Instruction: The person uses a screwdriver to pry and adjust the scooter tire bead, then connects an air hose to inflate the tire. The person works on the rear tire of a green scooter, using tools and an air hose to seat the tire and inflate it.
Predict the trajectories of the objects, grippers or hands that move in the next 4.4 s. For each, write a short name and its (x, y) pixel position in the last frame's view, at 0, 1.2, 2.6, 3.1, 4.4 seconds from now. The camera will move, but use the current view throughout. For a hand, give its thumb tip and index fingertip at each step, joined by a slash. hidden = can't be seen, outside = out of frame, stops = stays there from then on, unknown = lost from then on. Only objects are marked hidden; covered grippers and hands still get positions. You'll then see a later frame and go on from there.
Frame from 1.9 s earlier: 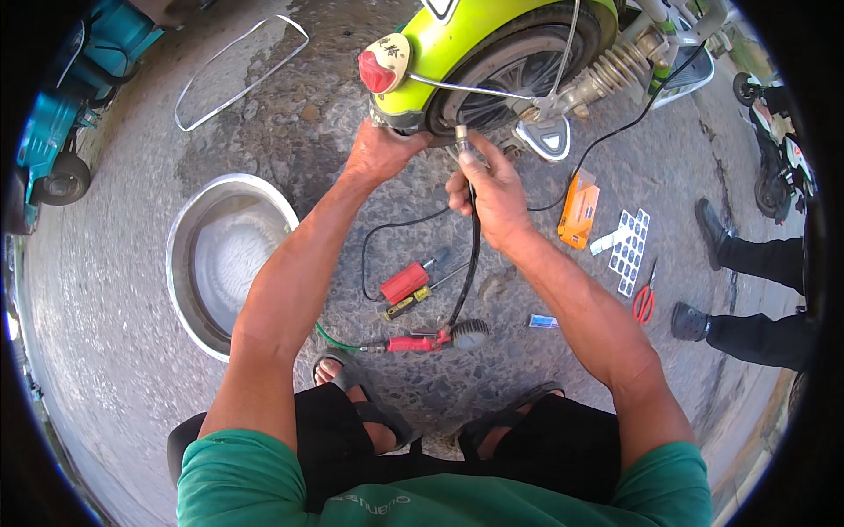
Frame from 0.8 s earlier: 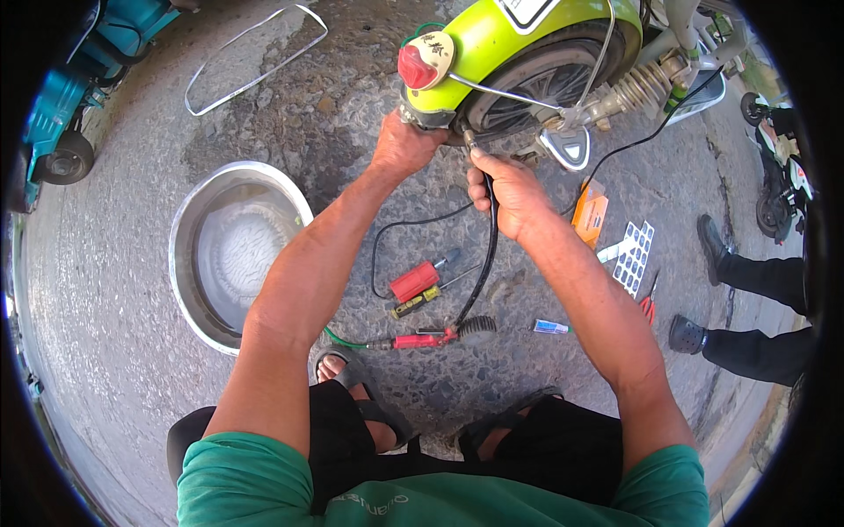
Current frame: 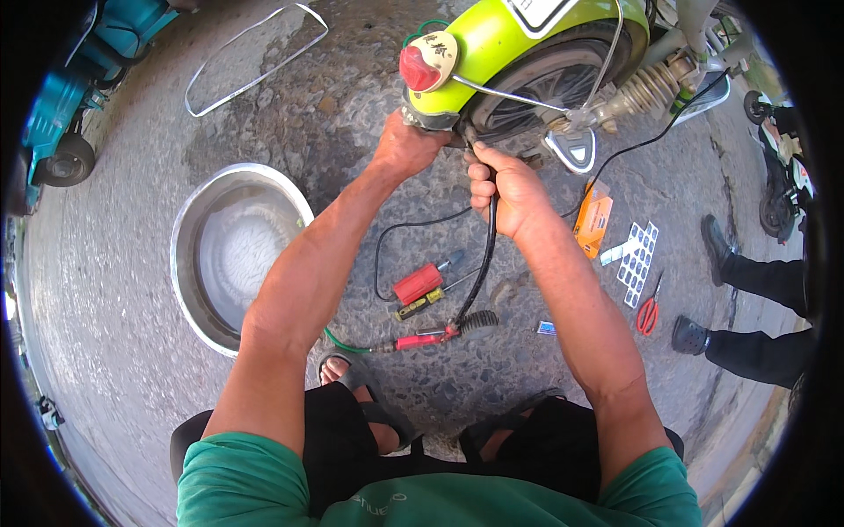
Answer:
left hand: (452, 136)/(446, 110) (420, 352)/(414, 326) (441, 352)/(449, 326) (445, 353)/(452, 330) (451, 357)/(460, 332)

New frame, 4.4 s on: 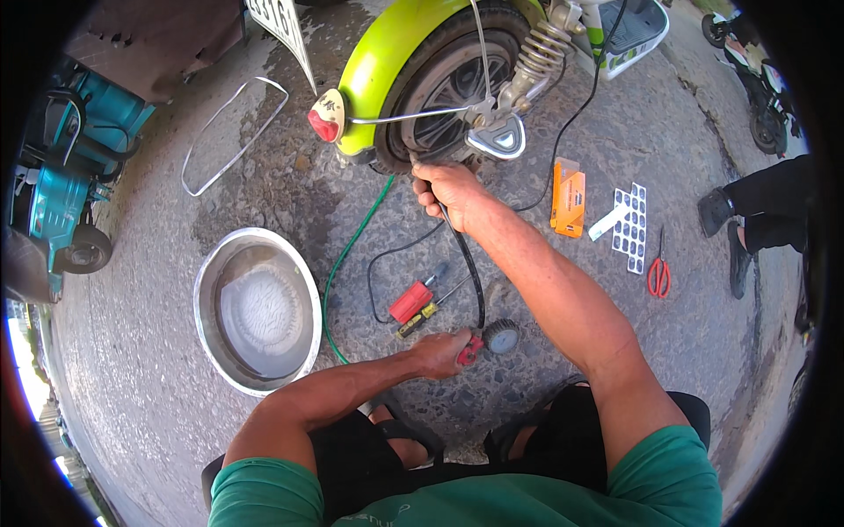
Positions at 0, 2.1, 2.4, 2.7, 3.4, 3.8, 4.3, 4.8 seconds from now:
left hand: (461, 365)/(465, 340) (485, 377)/(474, 374) (486, 377)/(476, 372) (485, 374)/(481, 367) (481, 374)/(474, 368) (483, 374)/(482, 359) (482, 374)/(483, 355) (484, 373)/(479, 364)

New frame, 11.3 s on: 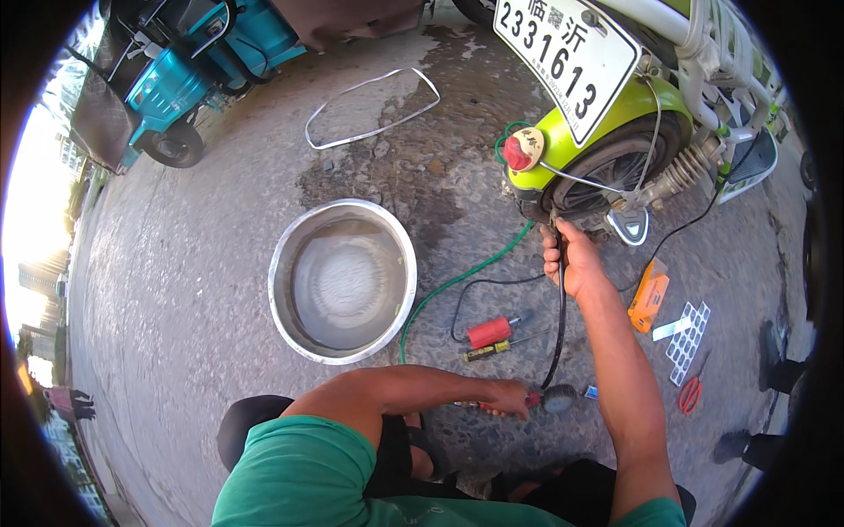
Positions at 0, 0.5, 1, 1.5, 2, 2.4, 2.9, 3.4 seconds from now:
black air hose with red inflator handle and gauge: (561, 336) (563, 333) (564, 334) (582, 397) (591, 420) (584, 432) (574, 429) (564, 391)
left hand: (522, 418)/(510, 413) (525, 418)/(510, 414) (523, 420)/(511, 416) (503, 445)/(513, 430) (503, 250)/(503, 258) (487, 148)/(500, 145) (482, 144)/(505, 138) (485, 153)/(503, 147)
right hand: (557, 217)/(544, 228) (557, 216)/(545, 228) (556, 223)/(547, 236) (588, 298)/(573, 317) (621, 344)/(605, 358) (613, 355)/(598, 369) (601, 356)/(592, 368) (594, 329)/(589, 346)

